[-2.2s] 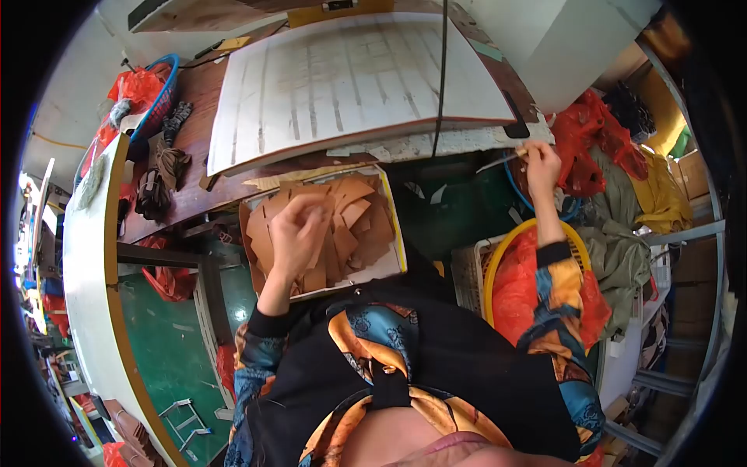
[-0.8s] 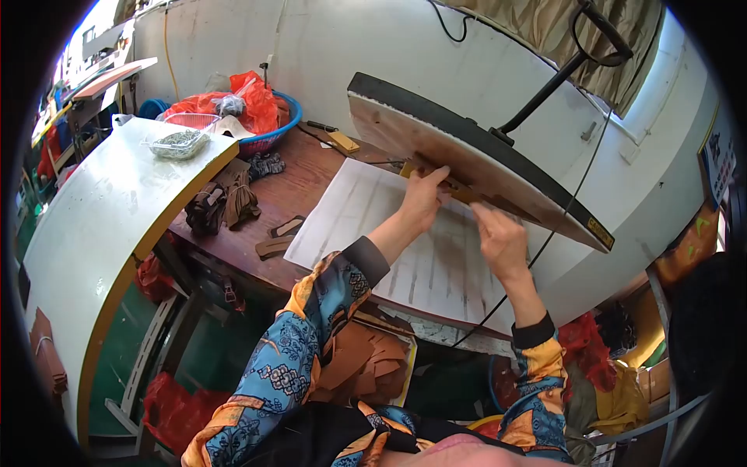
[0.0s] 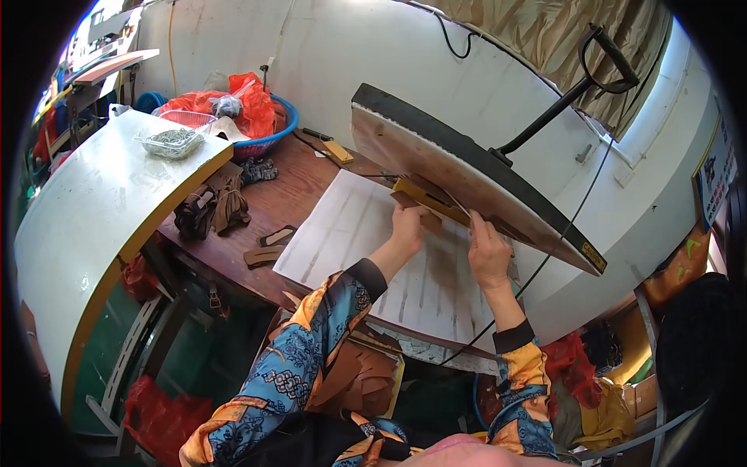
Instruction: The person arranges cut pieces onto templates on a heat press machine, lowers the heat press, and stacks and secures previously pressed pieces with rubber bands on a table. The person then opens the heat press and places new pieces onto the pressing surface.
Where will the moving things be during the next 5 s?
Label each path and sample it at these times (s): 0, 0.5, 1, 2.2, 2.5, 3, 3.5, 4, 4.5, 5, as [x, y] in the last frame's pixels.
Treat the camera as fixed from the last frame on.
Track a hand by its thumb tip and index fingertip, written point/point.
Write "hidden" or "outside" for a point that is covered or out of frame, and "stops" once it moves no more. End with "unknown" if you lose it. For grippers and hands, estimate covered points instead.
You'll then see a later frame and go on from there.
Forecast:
thin metal pick tool: [460, 205] [455, 204] [448, 204] [441, 294] [422, 319] [559, 345] [545, 252] [527, 244] [520, 240] hidden
first bunch of pressed brown leather pieces: [417, 210] [414, 211] [413, 208] [252, 228] [44, 278] [45, 301] stops
second bunch of pressed brown leather pieces: [508, 227] [508, 227] [508, 227] [508, 227] [508, 227] [508, 227] [508, 227] [485, 224] [478, 237] [470, 238]
left hand: [423, 206]/[423, 193] [424, 201]/[423, 192] [420, 196]/[422, 191] [250, 225]/[248, 212] unknown
right hand: [474, 229]/[473, 213] [469, 228]/[465, 207] [458, 222]/[456, 203] [456, 309]/[455, 301] [442, 337]/[438, 331] [557, 351]/[557, 342] [547, 265]/[552, 259] [531, 263]/[534, 254] [522, 255]/[523, 244] [508, 251]/[510, 237]

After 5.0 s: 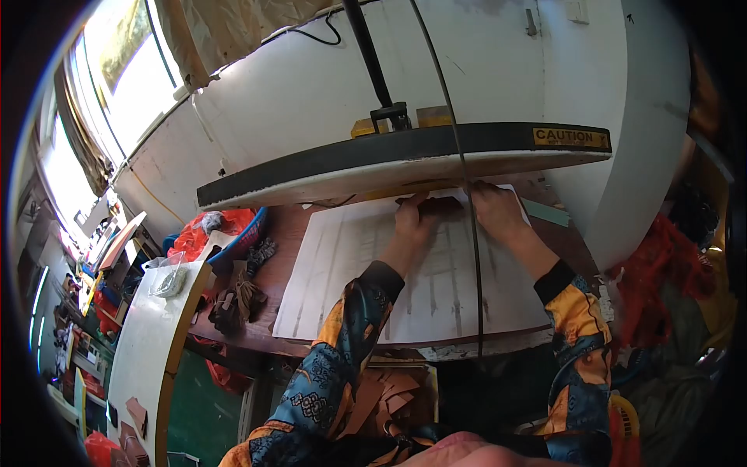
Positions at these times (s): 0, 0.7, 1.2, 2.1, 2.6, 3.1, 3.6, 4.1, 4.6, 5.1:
second bunch of pressed brown leather pieces: [438, 208] [437, 193] [438, 189] [337, 357] [295, 399] [196, 412] [138, 407] stops
cardboard box of brown leather pieces: [390, 402] [390, 402] [390, 402] [390, 402] [390, 402] [390, 402] [390, 402] [352, 412] [368, 413] [349, 414]
left hand: [424, 193]/[432, 187] [432, 188]/[427, 178] [421, 175]/[419, 172] [311, 354]/[315, 346] [277, 397]/[271, 376] [196, 415]/[182, 399] [135, 400]/[120, 396] [271, 423]/[269, 416] [280, 435]/[281, 428] [268, 434]/[268, 427]
right hand: [476, 200]/[466, 184] [470, 200]/[461, 184] [470, 198]/[459, 182] [553, 331]/[555, 324] [397, 396]/[398, 375] [289, 428]/[282, 413] [318, 411]/[316, 407] [398, 388]/[399, 375] [402, 407]/[402, 400] [310, 393]/[302, 386]

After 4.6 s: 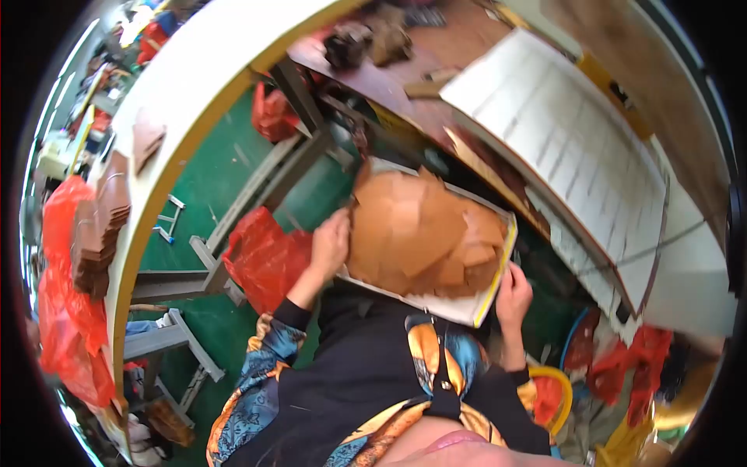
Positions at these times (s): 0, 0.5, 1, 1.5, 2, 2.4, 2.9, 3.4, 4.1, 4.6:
cardboard box of brown leather pieces: [426, 239] [422, 233] [425, 230] [431, 232] [449, 244] stops
small stack of black-edged tan pieces: [430, 84] [430, 84] [430, 84] [435, 67] [488, 149] [541, 207] [487, 172] [496, 136] [475, 97] [489, 96]
black-edged tan piece: hidden hidden hidden hidden hidden hidden [575, 168] [562, 134] [573, 125] [579, 96]
black-edged tan piece: hidden hidden hidden hidden hidden hidden hidden hidden [507, 82] [523, 84]
left hand: [345, 219]/[348, 210] [337, 212]/[337, 202] [415, 100]/[412, 78] [428, 73]/[429, 68] [479, 167]/[497, 152] [529, 185]/[534, 183] [517, 160]/[517, 146] [526, 130]/[523, 119] [493, 88]/[489, 74] [505, 93]/[507, 80]
right hand: [509, 270]/[509, 262] [490, 201]/[488, 187] [482, 183]/[481, 173] [491, 188]/[491, 178] [527, 136]/[531, 110] [575, 224]/[578, 212] [602, 168]/[595, 165] [580, 139]/[581, 131] [592, 148]/[582, 132] [577, 106]/[580, 100]

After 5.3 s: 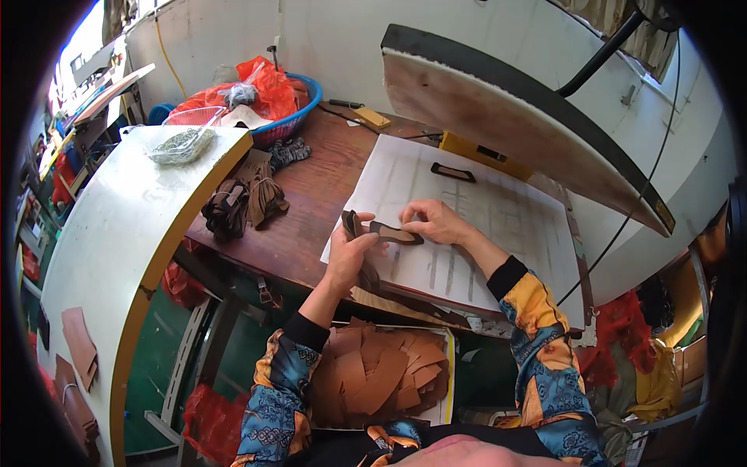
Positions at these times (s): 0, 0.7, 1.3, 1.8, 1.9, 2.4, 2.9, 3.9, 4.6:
small stack of black-edged tan pieces: [358, 248] [358, 247] [364, 244] [394, 249] [389, 253] [385, 242] [389, 245] [383, 247] [420, 244]
black-edged tan piece: [396, 235] [447, 197] [452, 186] stops
black-edged tan piece: hidden hidden hidden [410, 247] [416, 237] [443, 259] [448, 198] stops
left hand: [374, 235]/[373, 217] [371, 228]/[367, 215] [367, 240]/[363, 208] [403, 245]/[392, 214] [408, 251]/[402, 217] [396, 247]/[388, 217] [396, 246]/[390, 217] [395, 237]/[390, 217] [431, 254]/[434, 239]
right hand: [407, 228]/[405, 221] [447, 208]/[447, 199] [389, 276]/[390, 255] [435, 247]/[424, 253] [445, 242]/[433, 248] [463, 265]/[455, 248] [453, 208]/[456, 206] [465, 217]/[465, 213] [436, 236]/[433, 234]

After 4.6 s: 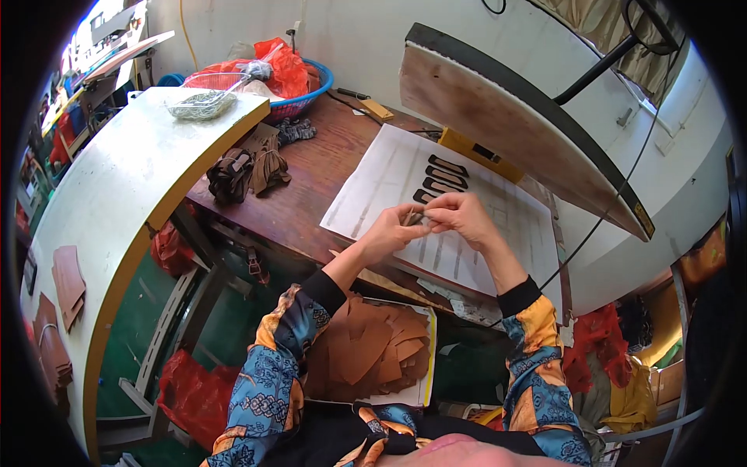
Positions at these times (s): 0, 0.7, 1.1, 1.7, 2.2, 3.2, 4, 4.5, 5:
black-edged tan piece: hidden [434, 219] [382, 203] [384, 206] [482, 248] [499, 198] [494, 189] stops
bundle of dark brown cut pieces: [268, 168] [268, 168] [268, 168] [268, 168] [268, 168] [268, 168] [268, 168] [267, 161] [294, 191]
left hand: [424, 227]/[428, 215] [440, 228]/[435, 216] [374, 195]/[377, 190] [373, 199]/[378, 192] [488, 236]/[506, 198] [344, 240]/[350, 227] [277, 204]/[256, 181] [283, 166]/[260, 151] [307, 203]/[268, 179]
right hand: [430, 211]/[427, 209] [456, 224]/[452, 217] [467, 233]/[465, 229] [464, 227]/[469, 216] [574, 250]/[578, 237] [510, 205]/[501, 198] [586, 254]/[587, 248] [488, 295]/[485, 290] [397, 281]/[393, 272]

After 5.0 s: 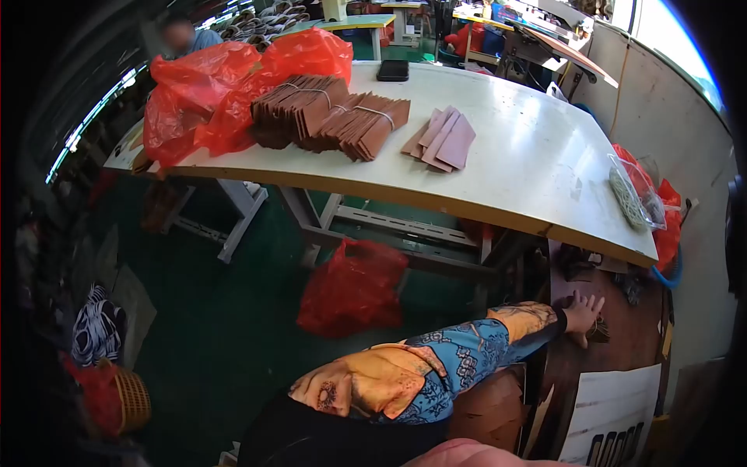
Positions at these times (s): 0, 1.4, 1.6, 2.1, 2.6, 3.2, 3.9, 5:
rubber band: hidden [599, 317] [597, 317] [615, 323] [702, 214] hidden hidden hidden
handful of dark brown cut pieces: hidden hidden hidden hidden hidden hidden [620, 306] [491, 425]
left hand: [586, 343]/[593, 296] [585, 328]/[587, 308] [585, 328]/[588, 307] [580, 341]/[588, 308] [582, 340]/[589, 307] [587, 339]/[605, 316] [611, 312]/[612, 303] [474, 454]/[489, 452]
right hand: [560, 465]/[566, 458] [597, 321]/[603, 318] [596, 321]/[604, 318] [637, 327]/[639, 326] [687, 234]/[687, 229] [668, 338]/[671, 327] [563, 463]/[567, 459] [508, 418]/[535, 391]

